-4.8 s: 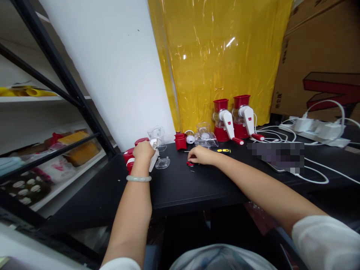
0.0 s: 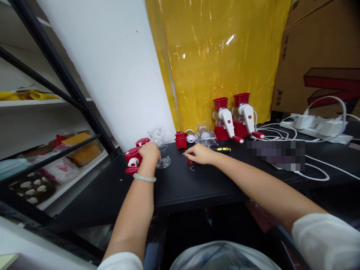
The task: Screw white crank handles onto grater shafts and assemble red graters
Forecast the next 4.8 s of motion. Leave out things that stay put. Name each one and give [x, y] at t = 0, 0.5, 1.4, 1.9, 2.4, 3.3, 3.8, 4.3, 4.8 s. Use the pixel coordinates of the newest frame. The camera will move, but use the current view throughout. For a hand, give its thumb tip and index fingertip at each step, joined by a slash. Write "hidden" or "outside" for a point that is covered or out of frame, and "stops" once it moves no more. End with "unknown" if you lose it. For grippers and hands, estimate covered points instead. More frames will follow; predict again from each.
clear plastic grater housing: [206, 135] [206, 135] [204, 135] [196, 135] [176, 129] [159, 127] [145, 126] [150, 129] [153, 128]
black and yellow screwdriver: [219, 149] [219, 149] [219, 149] [219, 149] [219, 149] [204, 148] [203, 134] [205, 130] [204, 131]
left hand: [155, 154]/[153, 149] [164, 146]/[160, 140] [191, 149]/[188, 154] [192, 148]/[186, 137] [181, 133]/[173, 129] [146, 130]/[165, 129] [142, 128]/[150, 130] [153, 126]/[156, 131] [157, 126]/[156, 131]
right hand: [186, 155]/[183, 156] [190, 138]/[188, 142] [202, 146]/[205, 124] [200, 143]/[195, 122] [193, 136]/[196, 116] [212, 151]/[210, 147] [205, 125]/[211, 132] [208, 122]/[214, 131] [207, 123]/[213, 131]

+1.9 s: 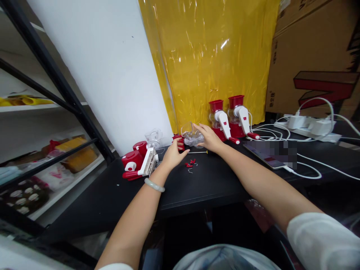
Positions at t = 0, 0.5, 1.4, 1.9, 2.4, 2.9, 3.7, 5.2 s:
clear plastic grater housing: [193, 137] [173, 132] [156, 130] [142, 130] [147, 133] [150, 132] [151, 132] [153, 132]
black and yellow screwdriver: [206, 152] [206, 152] [202, 150] [200, 136] [202, 132] stops
left hand: [189, 150]/[183, 139] [178, 136]/[170, 132] [143, 133]/[162, 132] [139, 132]/[148, 134] [150, 129]/[153, 135] [155, 129]/[153, 134] [155, 130]/[155, 135] [157, 132]/[156, 136]
right hand: [197, 145]/[192, 124] [191, 138]/[192, 118] [210, 153]/[208, 149] [202, 127]/[208, 134] [205, 124]/[211, 132] [204, 125]/[210, 133] [213, 114]/[210, 123] [208, 122]/[212, 126]

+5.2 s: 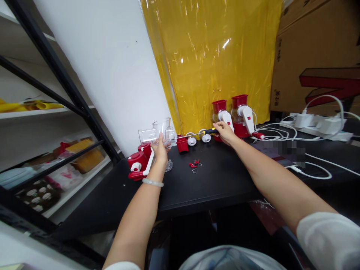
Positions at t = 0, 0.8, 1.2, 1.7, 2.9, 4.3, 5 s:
right hand: [211, 122]/[215, 126] [213, 124]/[215, 123] [213, 124]/[216, 132] [215, 125]/[214, 124] [213, 125]/[215, 128] [215, 124]/[218, 126] [220, 124]/[221, 126]

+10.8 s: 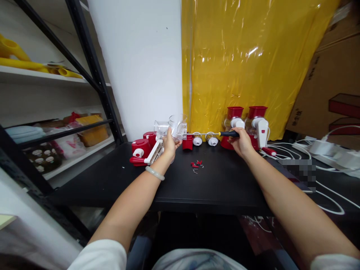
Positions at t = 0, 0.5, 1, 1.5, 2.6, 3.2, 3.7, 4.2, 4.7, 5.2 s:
right hand: [234, 127]/[234, 130] [232, 128]/[234, 130] [237, 123]/[233, 131] [241, 123]/[234, 131] [231, 127]/[232, 131] [237, 124]/[234, 131] [234, 131]/[234, 131] [231, 127]/[231, 133] [233, 132]/[233, 131] [230, 127]/[231, 131]

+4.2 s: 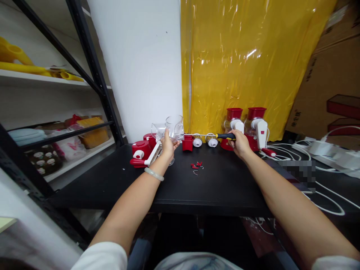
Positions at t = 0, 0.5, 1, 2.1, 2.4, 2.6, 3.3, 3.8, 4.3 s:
right hand: [230, 128]/[231, 134] [232, 133]/[232, 132] [229, 128]/[230, 132] [231, 133]/[232, 132] [237, 125]/[231, 134] [230, 127]/[230, 134] [233, 126]/[232, 133] [245, 123]/[234, 133] [234, 128]/[233, 133]

